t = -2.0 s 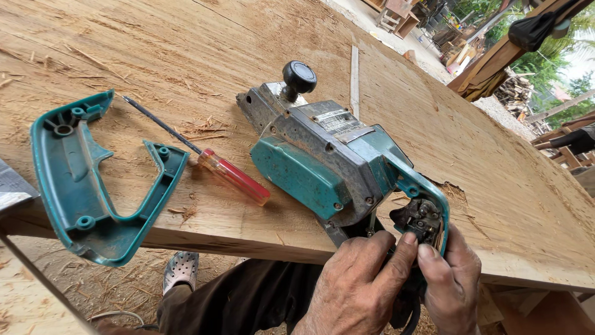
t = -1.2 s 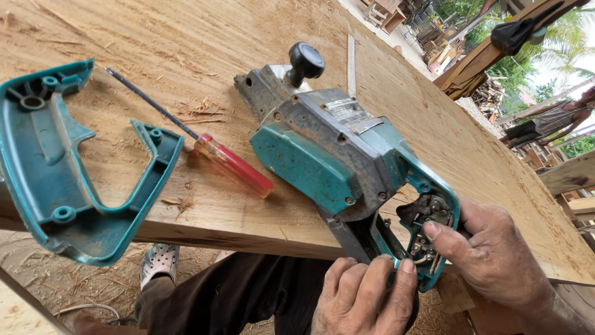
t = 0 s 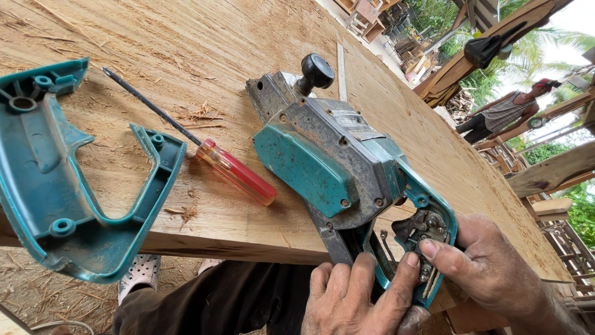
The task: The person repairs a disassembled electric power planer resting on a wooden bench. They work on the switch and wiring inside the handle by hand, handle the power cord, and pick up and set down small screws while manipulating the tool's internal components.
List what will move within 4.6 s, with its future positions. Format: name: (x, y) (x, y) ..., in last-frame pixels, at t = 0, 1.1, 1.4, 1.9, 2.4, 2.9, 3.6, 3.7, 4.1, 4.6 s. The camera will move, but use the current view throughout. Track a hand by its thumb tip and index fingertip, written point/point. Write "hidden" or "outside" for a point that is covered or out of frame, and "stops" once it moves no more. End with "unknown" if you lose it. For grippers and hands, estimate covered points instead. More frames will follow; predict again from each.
teal and grey electric planer: (335, 161) (335, 157) (336, 157) (344, 161) (347, 163) stops
left hand: (419, 308)/(410, 256) (415, 292)/(413, 248) (417, 289)/(417, 247) (422, 275)/(436, 234) (432, 279)/(443, 244) (420, 269)/(431, 244) (419, 275)/(439, 245) (420, 273)/(437, 245) (427, 263)/(429, 247) (419, 262)/(424, 247)
right hand: (431, 246)/(423, 247) (451, 245)/(419, 225) (449, 247)/(413, 225) (454, 252)/(409, 233) (459, 260)/(404, 244) (455, 263)/(401, 246) (454, 263)/(400, 246) (455, 264)/(399, 246) (447, 266)/(400, 245) (435, 265)/(426, 236)

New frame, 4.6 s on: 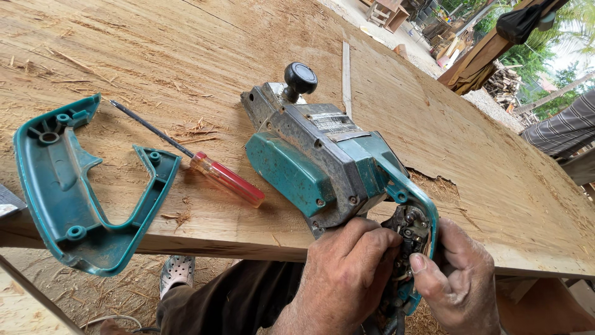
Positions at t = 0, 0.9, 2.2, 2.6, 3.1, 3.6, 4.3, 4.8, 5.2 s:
teal and grey electric planer: (324, 162) (319, 162) (363, 171) (348, 168) (341, 173) (335, 172) (319, 143) stops
left hand: (392, 255)/(392, 239) (384, 256)/(385, 233) (405, 262)/(414, 245) (395, 260)/(400, 240) (402, 271)/(405, 250) (394, 271)/(409, 245) (385, 237)/(390, 218) (385, 239)/(394, 217) (389, 240)/(393, 220)
right hand: (419, 258)/(413, 229) (410, 255)/(407, 234) (422, 280)/(457, 234) (415, 282)/(435, 250) (417, 283)/(430, 255) (416, 276)/(428, 252) (404, 236)/(405, 237) (406, 244)/(406, 237) (409, 252)/(405, 238)

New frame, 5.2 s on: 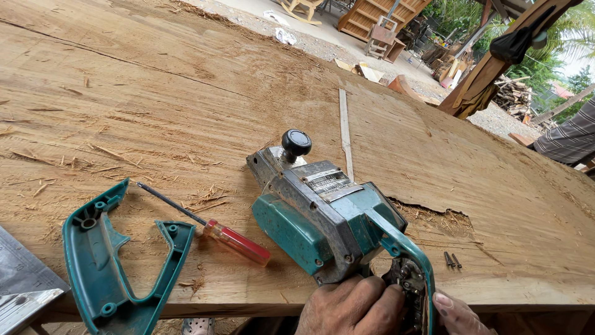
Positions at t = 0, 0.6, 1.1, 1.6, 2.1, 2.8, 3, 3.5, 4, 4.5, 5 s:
teal and grey electric planer: (321, 213) (322, 216) (322, 215) (323, 217) (322, 223) (330, 223) (331, 222) (340, 227) stops
black trigger switch body: hidden hidden hidden hidden hidden (324, 321) (322, 318) (324, 333) outside outside outside
left hand: (397, 308)/(397, 289) (404, 314)/(402, 292) (393, 315)/(401, 288) (389, 324)/(392, 295) (399, 331)/(387, 309) (343, 306)/(328, 288) (340, 299)/(327, 284) (341, 300)/(327, 293) stops
right hand: (429, 303)/(424, 286) outside/(440, 303) outside/(444, 301) outside/(455, 296) (447, 316)/(459, 283) (448, 289)/(458, 275) (449, 289)/(459, 284) (432, 293)/(436, 278) (426, 293)/(430, 282) (426, 292)/(430, 279) (454, 299)/(474, 270)

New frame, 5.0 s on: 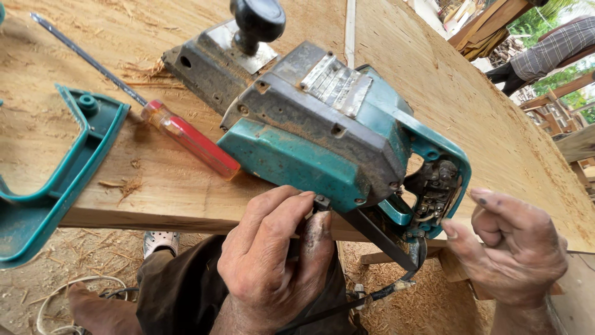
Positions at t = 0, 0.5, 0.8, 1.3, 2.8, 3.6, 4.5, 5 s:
small black plastic switch part: (321, 203) (340, 204) (344, 211) (343, 211) (443, 285) (439, 227) (423, 219) (423, 219)
black trigger switch body: (295, 244) (331, 236) hidden hidden hidden hidden (387, 270) (370, 263)
left hand: (324, 211)/(307, 195) (349, 210)/(342, 199) (354, 221)/(346, 210) (350, 222)/(346, 212) (463, 298)/(461, 282) (444, 264)/(451, 249) (392, 242)/(394, 232) (377, 241)/(376, 228)
right hand: (452, 221)/(489, 189) (479, 250)/(467, 235) (474, 273)/(466, 259) (455, 295)/(445, 279) (460, 301)/(434, 272) (448, 238)/(441, 226) (458, 224)/(445, 222) (450, 215)/(438, 199)

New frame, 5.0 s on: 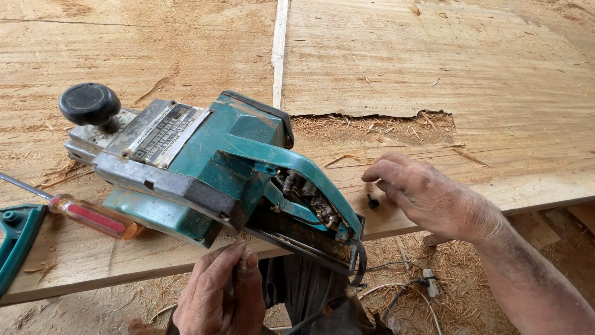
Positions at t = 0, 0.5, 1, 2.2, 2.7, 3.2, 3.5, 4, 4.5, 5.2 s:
black trigger switch body: (233, 282) (230, 285) (215, 297) (371, 301) (359, 309) (347, 315) (341, 331) outside outside (346, 330)
left hand: (251, 254)/(238, 243) (252, 256)/(241, 246) (234, 265)/(222, 257) (376, 301)/(367, 283) (365, 299)/(354, 295) (349, 318)/(346, 308) (351, 322)/(347, 322) (352, 331)/(350, 332) (348, 324)/(341, 315) (341, 325)/(342, 316)
right hand: (384, 192)/(365, 177) (395, 186)/(386, 174) (394, 184)/(387, 170) (381, 297)/(386, 284) (366, 313)/(365, 299) (359, 320)/(358, 305) (360, 324)/(362, 315) (359, 331)/(365, 322) (360, 322)/(366, 317) (358, 322)/(363, 316)

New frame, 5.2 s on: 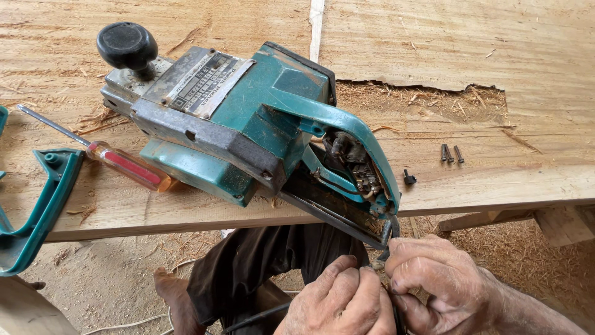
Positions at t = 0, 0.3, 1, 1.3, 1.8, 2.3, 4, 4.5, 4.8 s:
small black plastic switch part: (409, 179) (409, 179) (409, 179) (409, 179) (409, 179) (409, 179) (459, 168) (459, 171) (458, 176)
black trigger switch body: (383, 299) (386, 297) (359, 304) (359, 300) (352, 287) (352, 295) hidden hidden hidden
left hand: (373, 295)/(378, 286) (389, 303)/(374, 281) (386, 295)/(386, 282) (380, 293)/(381, 279) (355, 282)/(364, 284) (357, 286)/(362, 287) unknown
right hand: (395, 293)/(402, 288) (403, 294)/(410, 283) (394, 291)/(405, 281) (394, 290)/(400, 281) (379, 287)/(386, 266) (381, 302)/(377, 286) (480, 170)/(469, 157) (478, 173)/(468, 160) (477, 178)/(467, 162)

